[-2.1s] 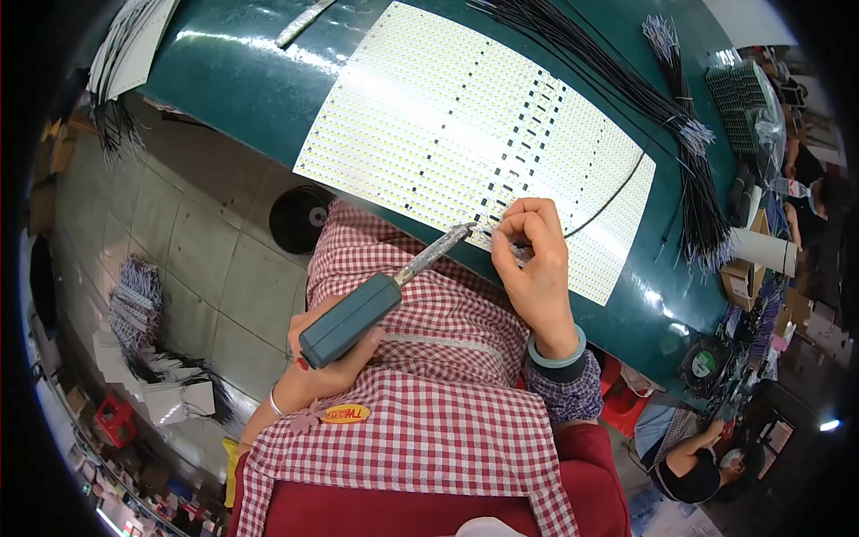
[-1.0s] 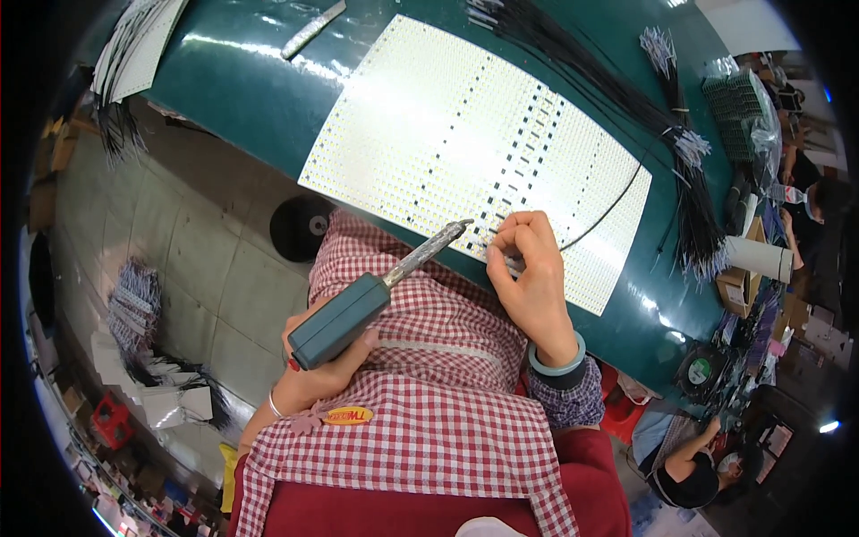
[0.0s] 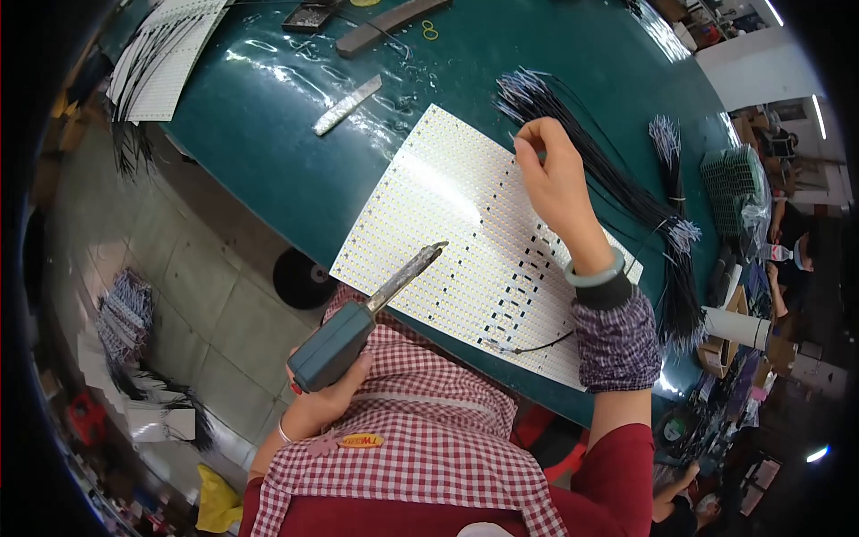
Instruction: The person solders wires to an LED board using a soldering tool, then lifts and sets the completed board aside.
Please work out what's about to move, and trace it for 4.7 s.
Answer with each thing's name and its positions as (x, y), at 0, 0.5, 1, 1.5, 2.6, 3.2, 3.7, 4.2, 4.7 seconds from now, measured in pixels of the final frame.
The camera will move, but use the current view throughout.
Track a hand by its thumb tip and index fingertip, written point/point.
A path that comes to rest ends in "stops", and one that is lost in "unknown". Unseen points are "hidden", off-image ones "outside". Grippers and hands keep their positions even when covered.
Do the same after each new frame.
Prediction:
dark green soldering gun: (350, 326) (379, 354) (400, 375) (403, 377) (386, 370) (396, 373) (394, 375) (399, 378) (370, 349)
black wire with white leads: (604, 232) (595, 281) (595, 284) (595, 285) (594, 287) stops
left hand: (369, 359)/(359, 343) (388, 385)/(384, 368) (401, 398)/(397, 377) (404, 401)/(397, 384) (392, 398)/(391, 380) (399, 397)/(395, 376) (398, 398)/(394, 377) (397, 399)/(393, 384) (382, 391)/(378, 361)
right hand: (518, 144)/(522, 142) (511, 321)/(516, 316) (507, 329)/(514, 328) (509, 327)/(515, 325) (505, 332)/(510, 327) (503, 328)/(511, 325) stops

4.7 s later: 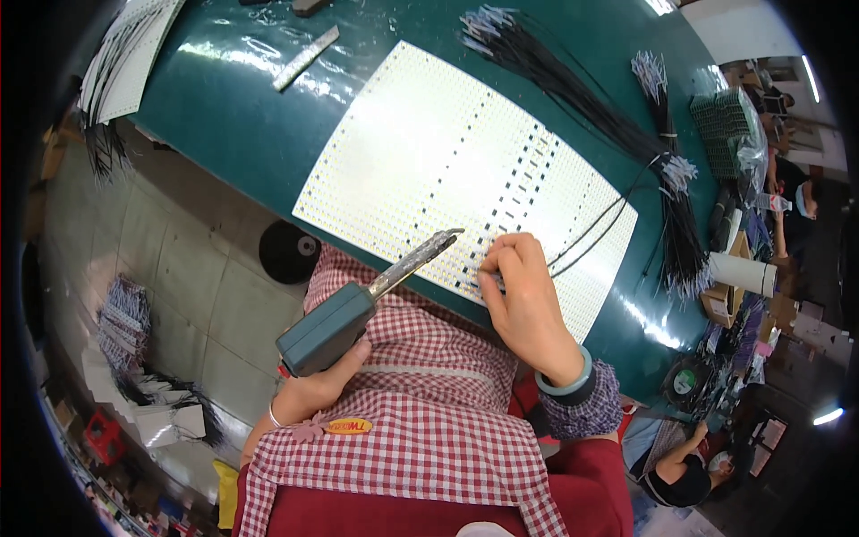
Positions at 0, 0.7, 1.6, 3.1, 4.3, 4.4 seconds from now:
dark green soldering gun: (348, 309) (319, 274) (353, 313) (383, 320) (372, 318) (374, 319)
black wire with white leads: hidden (581, 110) (577, 221) hidden (574, 228) (574, 228)
left hand: (364, 354)/(357, 321) (338, 312)/(330, 285) (369, 350)/(363, 328) (387, 348)/(383, 324) (379, 349)/(376, 328) (380, 350)/(376, 327)
right hand: (489, 274)/(495, 262) (477, 49)/(482, 43) (502, 261)/(511, 257) unknown

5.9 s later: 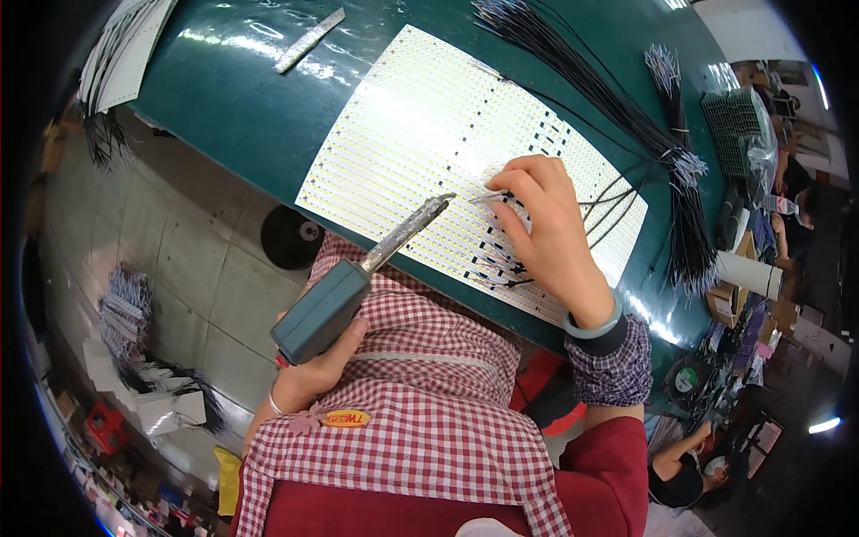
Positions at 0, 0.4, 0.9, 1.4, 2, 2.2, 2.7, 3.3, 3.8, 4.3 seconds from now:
dark green soldering gun: (342, 290) (343, 290) (380, 294) (399, 296) (388, 295) (383, 294) (376, 292) (378, 292) (391, 293) (374, 295)
black wire with white leads: (591, 203) (591, 205) (603, 217) stops
left hand: (361, 325)/(354, 304) (361, 323)/(355, 304) (385, 328)/(381, 306) (399, 324)/(393, 300) (394, 325)/(390, 301) (389, 326)/(386, 303) (383, 329)/(379, 306) (386, 327)/(381, 306) (393, 324)/(389, 298) (385, 328)/(381, 305)
right hand: (503, 207)/(504, 189) (496, 215)/(502, 207) (516, 237)/(521, 233) (511, 242)/(518, 239) (511, 241)/(518, 238) (513, 240)/(520, 234) (507, 240)/(516, 230) (520, 234)/(526, 230) (506, 237)/(513, 234) (506, 238)/(514, 233)

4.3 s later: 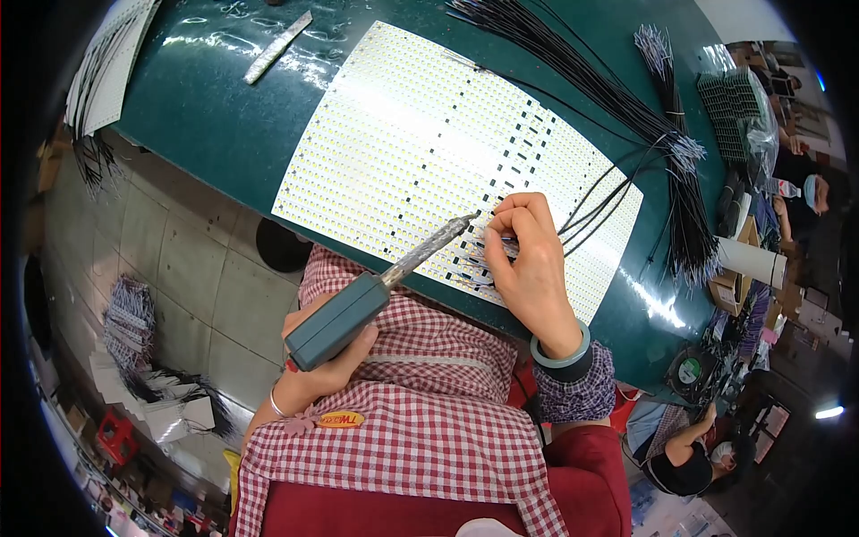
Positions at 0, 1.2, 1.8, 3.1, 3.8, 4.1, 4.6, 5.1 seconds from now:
dark green soldering gun: (358, 301) (303, 255) (355, 271) (380, 283) (383, 282) (387, 286) (360, 280) (301, 234)
black wire with white leads: (593, 212) (545, 239) hidden hidden hidden hidden hidden hidden
black wire with white leads: (568, 107) (577, 115) (603, 209) (602, 211) (601, 211) (601, 211) (600, 213) hidden
left hand: (371, 333)/(365, 310) (327, 301)/(316, 265) (368, 319)/(362, 295) (388, 319)/(385, 298) (387, 316)/(384, 293) (390, 315)/(385, 294) (374, 317)/(367, 291) (324, 278)/(315, 243)
right hand: (491, 236)/(499, 230) (468, 64)/(472, 58) (504, 220)/(513, 218) (503, 223)/(513, 222) (501, 223)/(510, 221) (500, 222)/(509, 220) (501, 224)/(510, 222) (517, 95)/(519, 82)

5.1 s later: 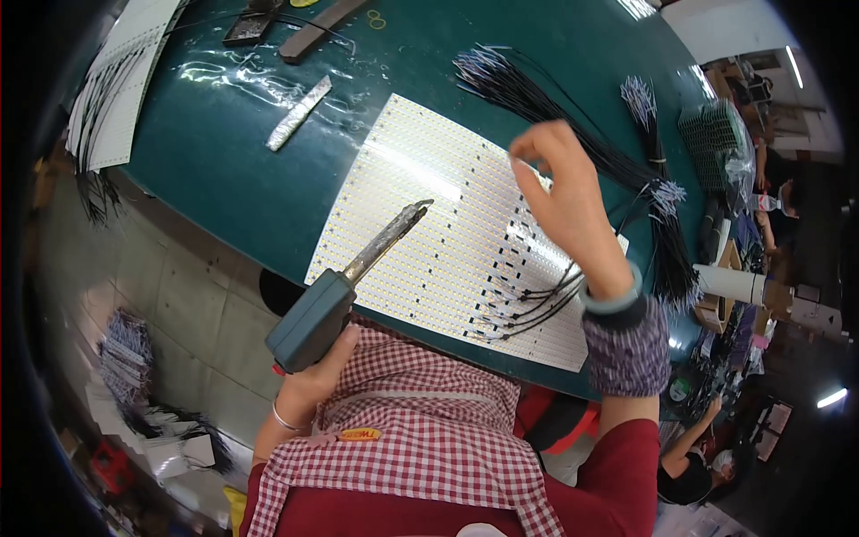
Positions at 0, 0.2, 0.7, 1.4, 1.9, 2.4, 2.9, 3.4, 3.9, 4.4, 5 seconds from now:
dark green soldering gun: (329, 297) (319, 300) (338, 303) (404, 328) (406, 328) (407, 325) (403, 323) (415, 324) (404, 326) (393, 324) (385, 321)
black wire with white leads: hidden (575, 138) (599, 224) (598, 243) (598, 241) stops
left hand: (352, 336)/(342, 305) (343, 336)/(331, 305) (360, 342)/(353, 310) (411, 361)/(406, 340) (411, 360)/(409, 337) (412, 358)/(411, 333) (408, 356)/(407, 331) (416, 351)/(413, 329) (409, 355)/(407, 337) (401, 357)/(397, 340) (398, 353)/(393, 336)
right hand: (521, 170)/(523, 158) (473, 92)/(476, 87) (509, 194)/(513, 190) (518, 267)/(523, 264) (518, 267)/(523, 265) unknown

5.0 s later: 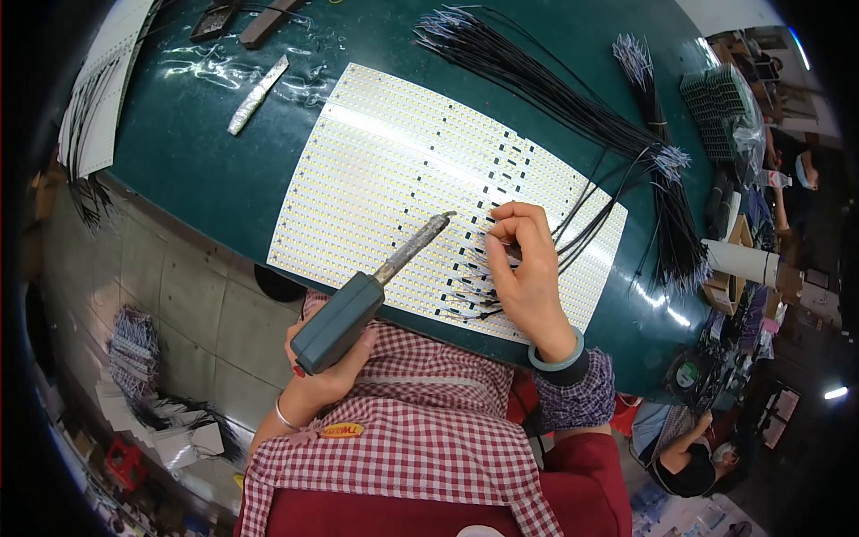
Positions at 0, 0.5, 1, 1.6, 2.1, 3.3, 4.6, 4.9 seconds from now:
dark green soldering gun: (356, 301) (380, 306) (347, 301) (234, 255) (251, 249) (371, 287) stops
black wire with white leads: (581, 199) (579, 199) (577, 188) (574, 174) stops
black wire with white leads: hidden hidden hidden hidden (555, 94) (598, 218) stops
left hand: (371, 335)/(363, 317) (384, 336)/(379, 315) (370, 339)/(361, 313) (277, 295)/(248, 253) (286, 288)/(266, 254) (380, 328)/(373, 299) (385, 330)/(380, 312) (384, 329)/(377, 312)

